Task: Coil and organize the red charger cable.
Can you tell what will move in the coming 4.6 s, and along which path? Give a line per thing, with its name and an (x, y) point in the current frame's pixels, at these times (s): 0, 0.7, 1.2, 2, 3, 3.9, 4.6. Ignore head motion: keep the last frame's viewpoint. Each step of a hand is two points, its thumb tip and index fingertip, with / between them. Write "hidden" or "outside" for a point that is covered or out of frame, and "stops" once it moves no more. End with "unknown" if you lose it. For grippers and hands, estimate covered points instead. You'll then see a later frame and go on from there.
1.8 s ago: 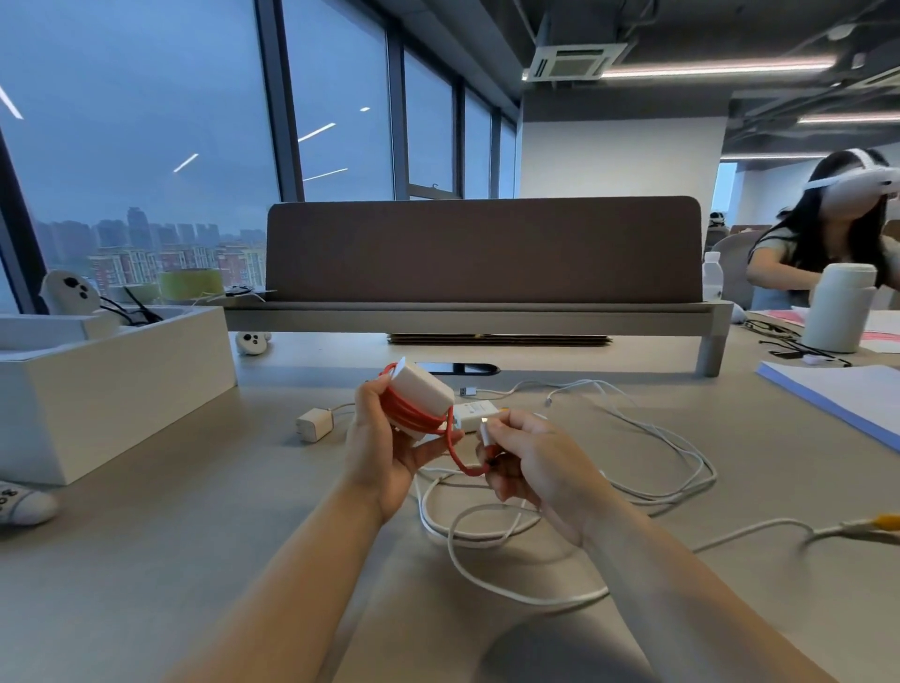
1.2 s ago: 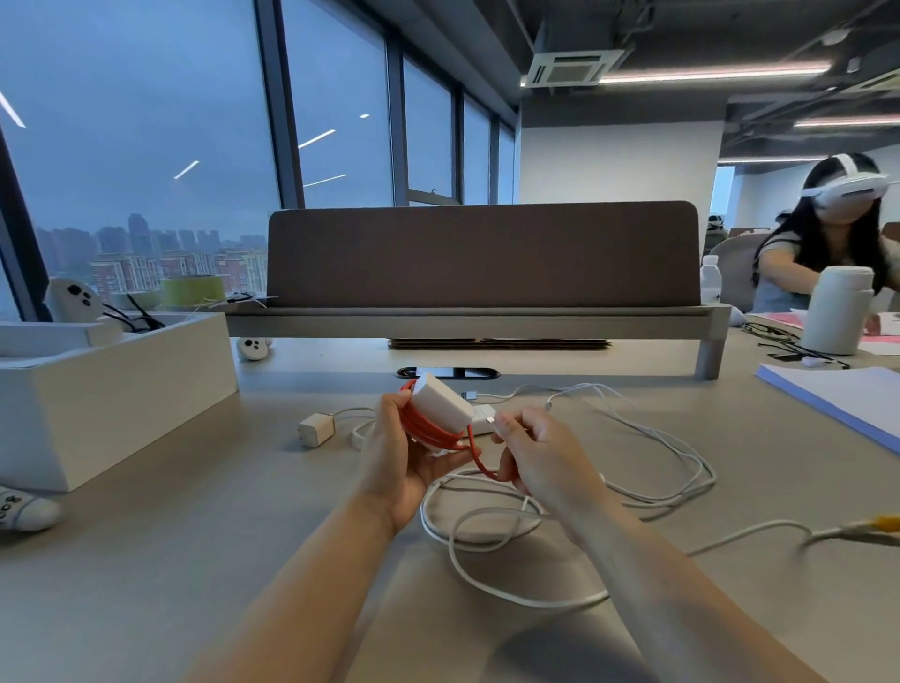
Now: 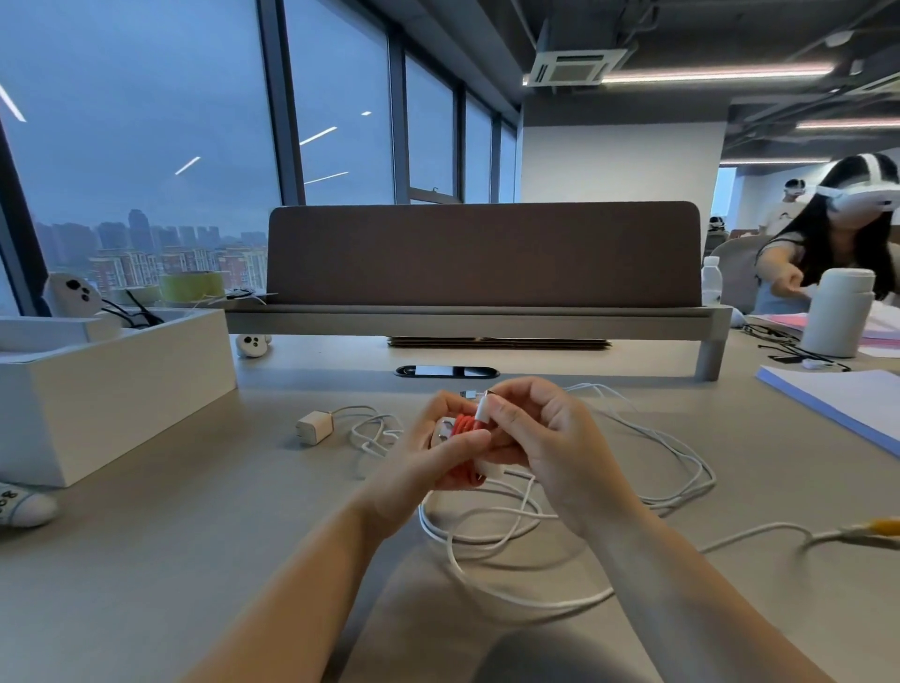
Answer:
white charger with red cable: (463, 446) (465, 448) (459, 453) (466, 435) (461, 438) (467, 426) (473, 433)
left hand: (490, 443)/(485, 424) (492, 444)/(488, 423) (483, 474)/(478, 430) (462, 395)/(474, 402) (444, 392)/(474, 419) (473, 400)/(462, 384) (486, 417)/(476, 414)
right hand: (487, 402)/(478, 404) (488, 419)/(487, 404) (482, 443)/(474, 429) (476, 411)/(484, 412) (464, 430)/(476, 403) (467, 428)/(472, 391) (493, 419)/(494, 417)

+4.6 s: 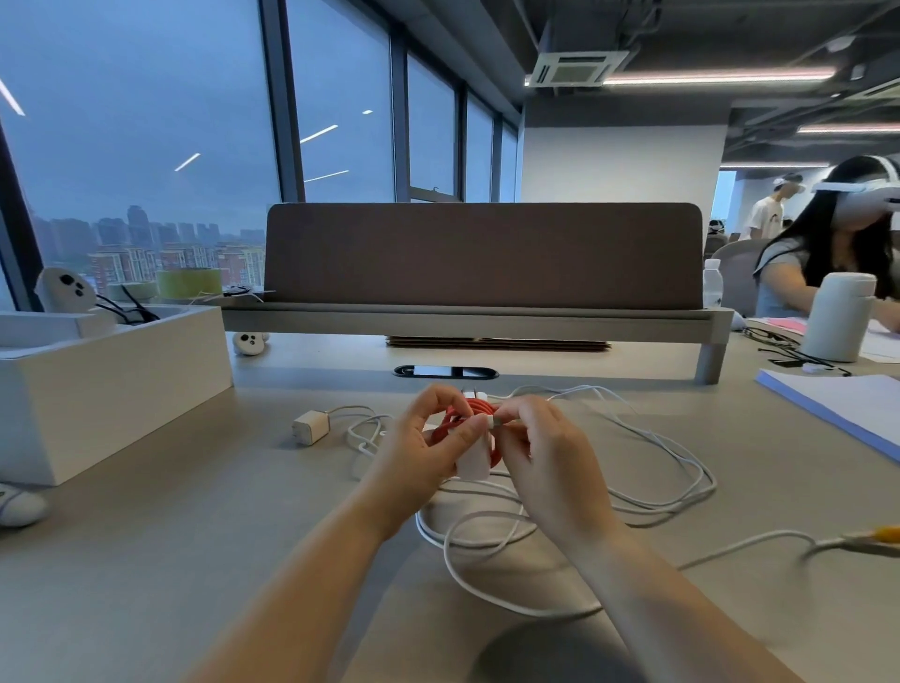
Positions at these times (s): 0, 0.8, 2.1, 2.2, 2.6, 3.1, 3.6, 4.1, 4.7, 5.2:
white charger with red cable: (471, 435) (474, 436) (470, 435) (471, 432) (461, 428) (460, 427) (454, 419) (458, 428) (463, 437) (467, 437)
left hand: (485, 419)/(474, 416) (474, 412)/(458, 395) (476, 415)/(468, 392) (473, 413)/(454, 393) (470, 423)/(451, 400) (470, 428)/(459, 387) (471, 414)/(457, 379) (492, 454)/(464, 404) (498, 461)/(477, 423) (472, 447)/(471, 431)
right hand: (491, 422)/(493, 419) (495, 420)/(497, 424) (490, 413)/(489, 416) (497, 412)/(493, 414) (480, 425)/(481, 425) (481, 426)/(486, 425) (476, 426)/(478, 423) (481, 421)/(478, 429) (480, 420)/(484, 445) (484, 426)/(482, 439)

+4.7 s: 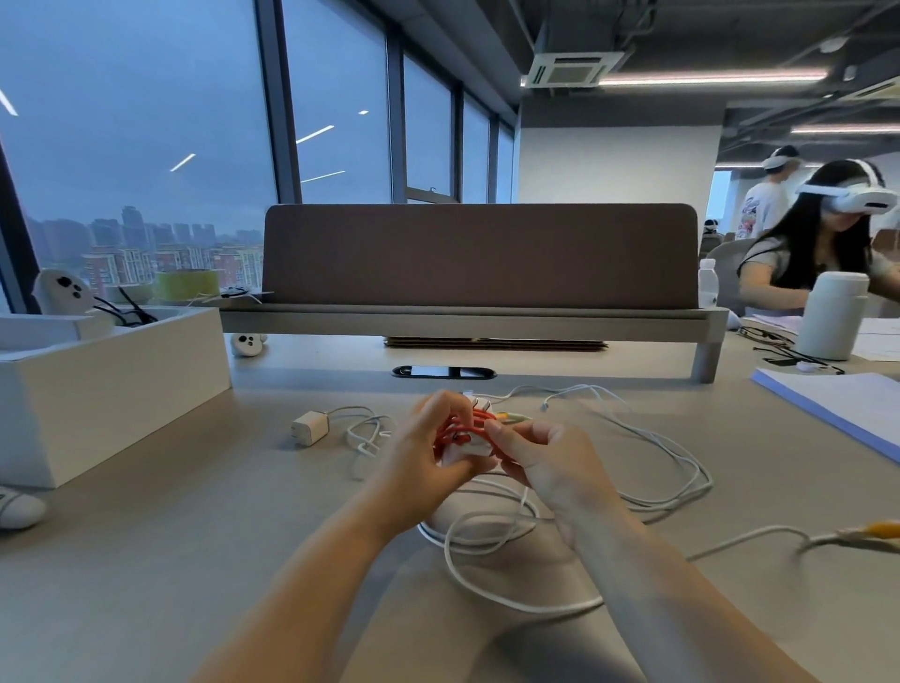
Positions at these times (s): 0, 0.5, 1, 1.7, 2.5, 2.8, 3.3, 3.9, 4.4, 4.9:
left hand: (497, 460)/(476, 422) (472, 447)/(470, 430) (480, 448)/(465, 434) (483, 456)/(466, 443) (483, 451)/(459, 441) (495, 470)/(477, 424) (494, 464)/(472, 394) (494, 465)/(474, 391) (497, 461)/(475, 391) (508, 465)/(487, 388)
right hand: (479, 420)/(484, 444) (483, 426)/(481, 438) (479, 426)/(485, 442) (477, 432)/(484, 440) (473, 432)/(492, 438) (483, 417)/(499, 426) (479, 414)/(490, 418) (484, 417)/(498, 415) (495, 402)/(509, 408) (520, 388)/(528, 381)

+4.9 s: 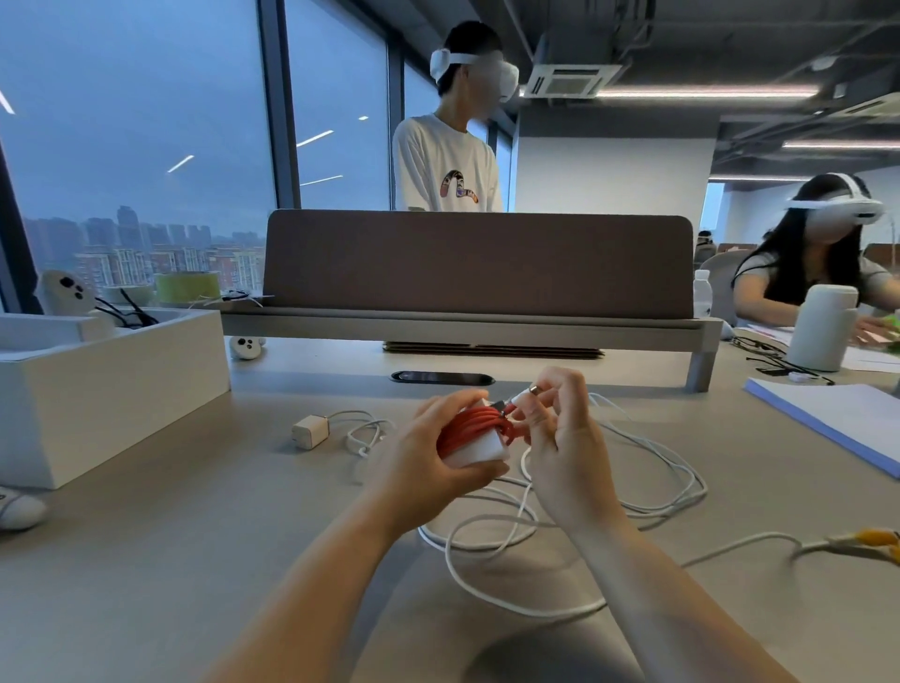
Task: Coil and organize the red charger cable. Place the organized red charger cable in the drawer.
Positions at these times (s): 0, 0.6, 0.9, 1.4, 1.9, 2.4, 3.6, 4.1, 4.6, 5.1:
white charger with red cable: (474, 434) (488, 442) (476, 439) (474, 438) (480, 439) (475, 436) outside outside outside outside
left hand: (509, 470)/(489, 393) (534, 482)/(501, 409) (517, 471)/(483, 414) (514, 470)/(484, 406) (522, 472)/(504, 407) (520, 470)/(476, 403) outside outside outside outside
right hand: (522, 394)/(529, 387) (534, 414)/(519, 417) (501, 399)/(500, 416) (488, 426)/(498, 422) (509, 409)/(499, 418) (512, 400)/(509, 414) outside outside outside outside

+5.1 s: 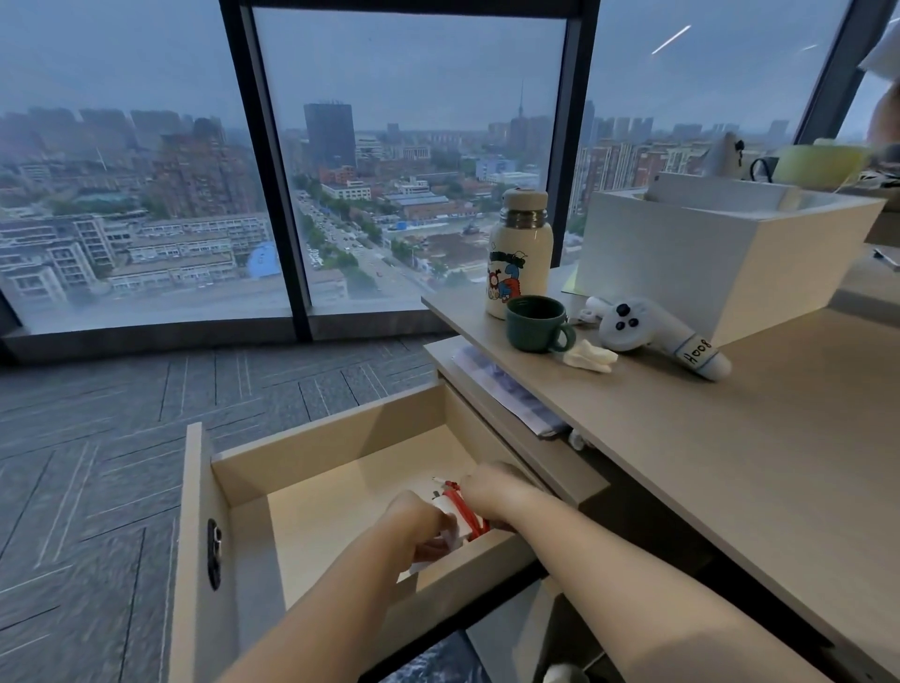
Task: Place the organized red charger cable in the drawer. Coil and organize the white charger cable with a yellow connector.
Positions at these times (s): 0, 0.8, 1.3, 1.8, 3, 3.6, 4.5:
left hand: (449, 541)/(443, 532) (468, 508)/(454, 526) (456, 497)/(455, 520) (478, 440)/(475, 457) unknown
right hand: (470, 482)/(466, 504) (491, 489)/(487, 499) (488, 491)/(489, 491) (477, 462)/(467, 449) unknown

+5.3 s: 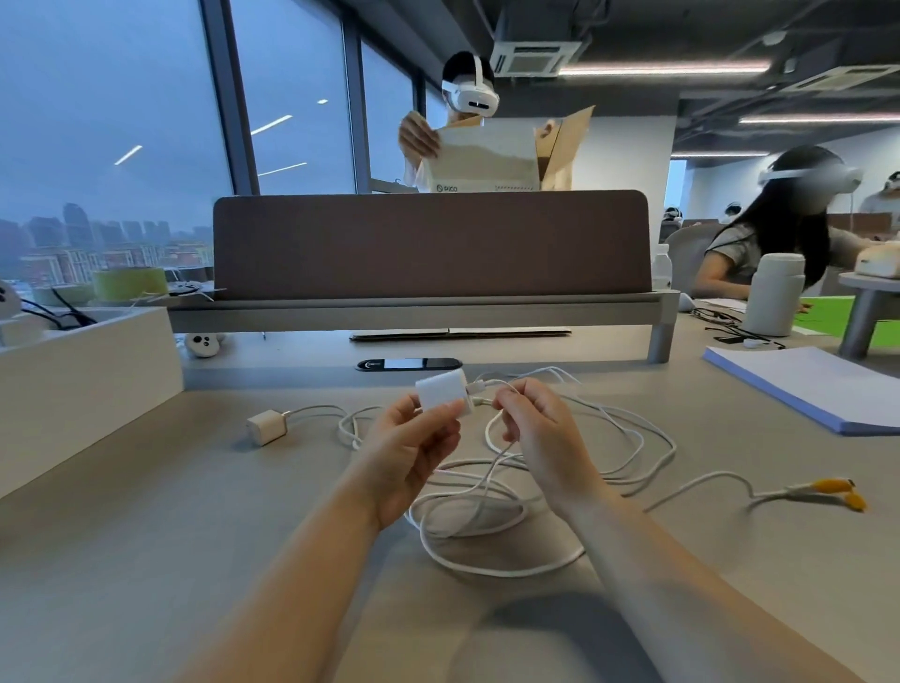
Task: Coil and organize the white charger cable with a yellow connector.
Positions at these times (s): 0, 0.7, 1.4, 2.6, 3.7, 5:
white charger with white cable: (443, 393) (482, 436) (430, 399) (461, 421) (438, 401) (417, 403)
left hand: (462, 408)/(458, 401) (491, 439)/(496, 422) (434, 395)/(421, 395) (453, 412)/(479, 420) (431, 381)/(448, 394) (393, 379)/(433, 392)
right hand: (501, 388)/(492, 407) (506, 375)/(502, 387) (449, 446)/(452, 460) (485, 395)/(487, 402) (459, 419)/(457, 415) (427, 484)/(436, 480)

